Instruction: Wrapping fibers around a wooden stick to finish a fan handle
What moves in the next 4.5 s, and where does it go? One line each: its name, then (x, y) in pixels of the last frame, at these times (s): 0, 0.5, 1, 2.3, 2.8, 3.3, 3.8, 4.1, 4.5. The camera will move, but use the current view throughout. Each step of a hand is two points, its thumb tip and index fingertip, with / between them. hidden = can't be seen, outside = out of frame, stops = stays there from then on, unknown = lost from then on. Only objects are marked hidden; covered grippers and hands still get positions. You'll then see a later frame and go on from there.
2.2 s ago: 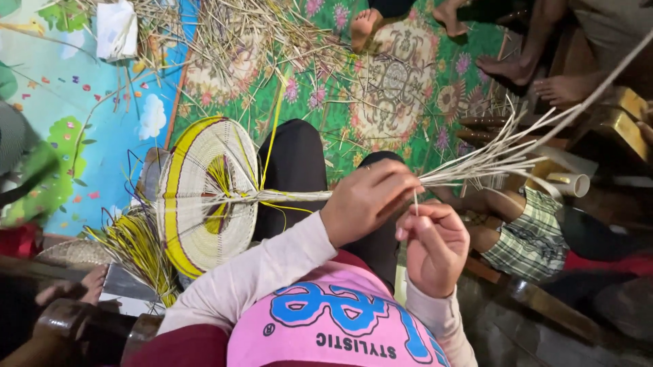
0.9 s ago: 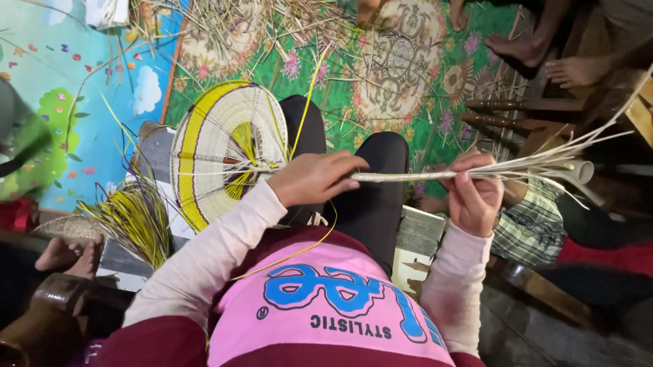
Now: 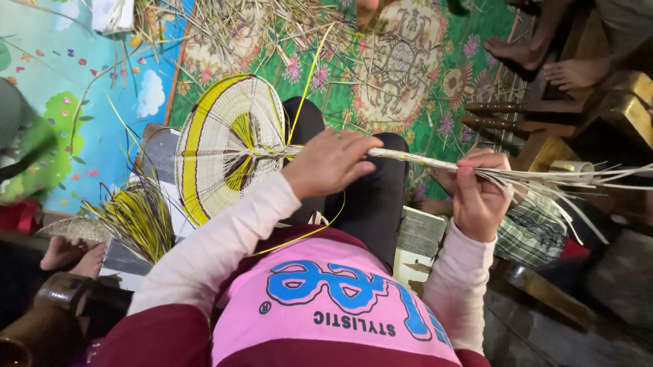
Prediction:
round woven fan with fiber handle: (263, 152) (262, 156) (252, 157) (250, 168) (256, 173) (250, 169) (255, 173) (256, 173) (251, 181)
left hand: (371, 167)/(375, 143) (381, 175)/(375, 159) (393, 185)/(391, 175) (427, 182)/(426, 181) (431, 201)/(425, 211) (426, 179)/(429, 183) (431, 187)/(438, 174) (432, 177)/(436, 172) (430, 174)/(428, 179)
right hand: (463, 164)/(464, 167) (454, 169)/(459, 171) (444, 190)/(452, 177) (441, 151)/(448, 160) (433, 195)/(429, 175) (446, 176)/(455, 172) (429, 204)/(427, 197) (446, 200)/(430, 196) (429, 204)/(424, 189)

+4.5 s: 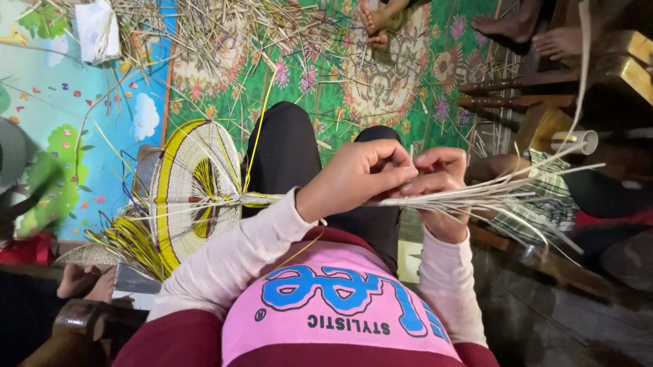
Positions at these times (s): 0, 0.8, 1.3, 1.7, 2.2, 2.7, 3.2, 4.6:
round woven fan with fiber handle: (231, 200) (248, 194) (254, 193) (259, 193) (244, 208) (246, 208) (251, 202) (253, 212)
left hand: (406, 170)/(407, 175) (420, 186)/(419, 182) (409, 186)/(420, 158) (414, 180)/(412, 165) (407, 159)/(405, 165) (414, 170)/(419, 152) (411, 163)/(417, 151) (413, 173)/(426, 164)
right hand: (411, 200)/(407, 185) (424, 155)/(427, 157) (420, 182)/(429, 190) (407, 185)/(417, 188) (415, 174)/(417, 166) (419, 171)/(421, 163) (421, 175)/(428, 171) (429, 173)/(432, 175)

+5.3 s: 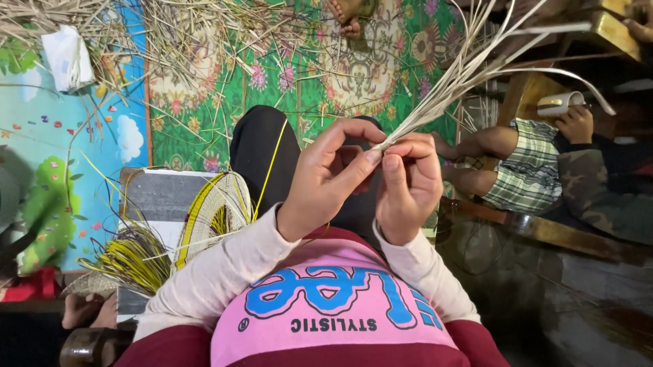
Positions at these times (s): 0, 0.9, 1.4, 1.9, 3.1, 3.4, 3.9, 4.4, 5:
round woven fan with fiber handle: (229, 219) (228, 220) (228, 222) (227, 224) (223, 223) (214, 224) (205, 234) stops
left hand: (373, 153)/(380, 138) (370, 152)/(380, 142) (372, 154)/(379, 139) (377, 157)/(384, 138) (374, 144)/(374, 129) (377, 147)/(380, 131) (368, 146)/(372, 133) (374, 138)/(364, 137) (375, 144)/(369, 146)
right hand: (394, 152)/(394, 151) (387, 147)/(388, 149) (388, 148)/(399, 143) (392, 152)/(395, 152) (387, 127)/(380, 124) (382, 120)/(392, 120) (381, 127)/(385, 120) (372, 118)/(371, 120) (376, 127)/(382, 128)

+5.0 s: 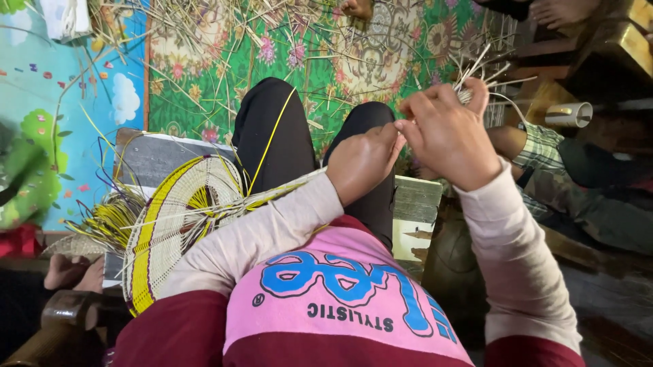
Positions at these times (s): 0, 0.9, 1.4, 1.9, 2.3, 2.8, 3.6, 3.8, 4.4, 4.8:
round woven fan with fiber handle: (212, 211) hidden hidden (339, 115) (336, 121) (335, 124) stops
left hand: (397, 137)/(390, 138) (356, 33)/(354, 53) unknown
right hand: (401, 120)/(407, 121) (396, 97)/(427, 56) (376, 101)/(387, 82) (434, 144)/(436, 123) (427, 155)/(429, 134) (428, 155)/(428, 136) (433, 155)/(433, 138) stops

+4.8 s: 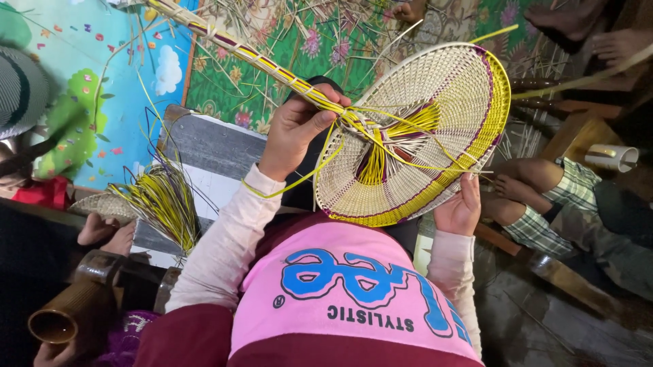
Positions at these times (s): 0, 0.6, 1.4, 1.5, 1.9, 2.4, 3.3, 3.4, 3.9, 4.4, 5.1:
round woven fan with fiber handle: (379, 134) (380, 133) (379, 134) (381, 128) (402, 139) (413, 120) (408, 113) (409, 113) (410, 127) (442, 92) (431, 119)
left hand: (333, 114)/(338, 98) (322, 100)/(327, 83) (327, 90)/(326, 75) (329, 90)/(330, 76) (315, 82)/(310, 59) (305, 74)/(300, 41) (293, 77)/(296, 50) (317, 92)/(317, 58) (363, 123)/(365, 97) (330, 104)/(339, 104) (391, 118)/(393, 78)
right hand: (469, 175)/(473, 157) (470, 176)/(475, 157) (469, 173)/(472, 169) (469, 174)/(470, 175) (493, 185)/(499, 185) (513, 193)/(521, 175) (502, 193)/(525, 168) (505, 192)/(522, 168) (515, 197)/(525, 171) (521, 199)/(546, 187) (511, 196)/(527, 178)

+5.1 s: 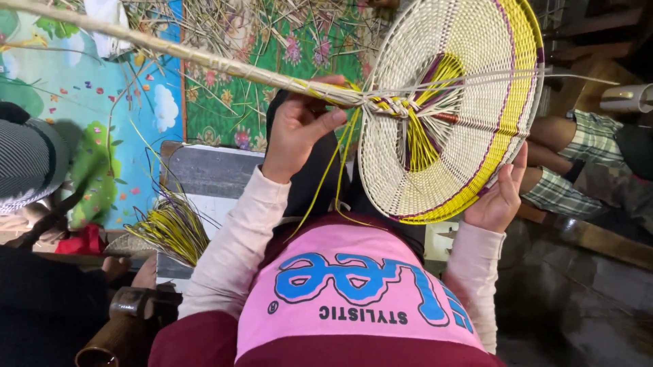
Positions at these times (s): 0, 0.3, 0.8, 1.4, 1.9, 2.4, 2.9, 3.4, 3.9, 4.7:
round woven fan with fiber handle: (400, 106) (393, 119) (407, 108) (423, 129) (425, 113) (454, 129) (446, 137) (429, 128) (422, 131) (406, 132)
left hand: (347, 117)/(341, 78) (347, 126)/(336, 97) (287, 86)/(300, 68) (238, 83)/(274, 85) (243, 88)/(272, 76) (263, 80)/(260, 60) (257, 84)/(257, 66) (230, 81)/(263, 70) (217, 79)/(251, 74) (185, 85)/(219, 90)
right hand: (509, 166)/(525, 144) (505, 167)/(516, 143) (521, 170)/(540, 145) (535, 179)/(556, 163) (525, 176)/(543, 159) (540, 188)/(559, 170) (544, 186)/(561, 166) (525, 183)/(543, 166) (521, 180)/(538, 163) (509, 177)/(523, 159)

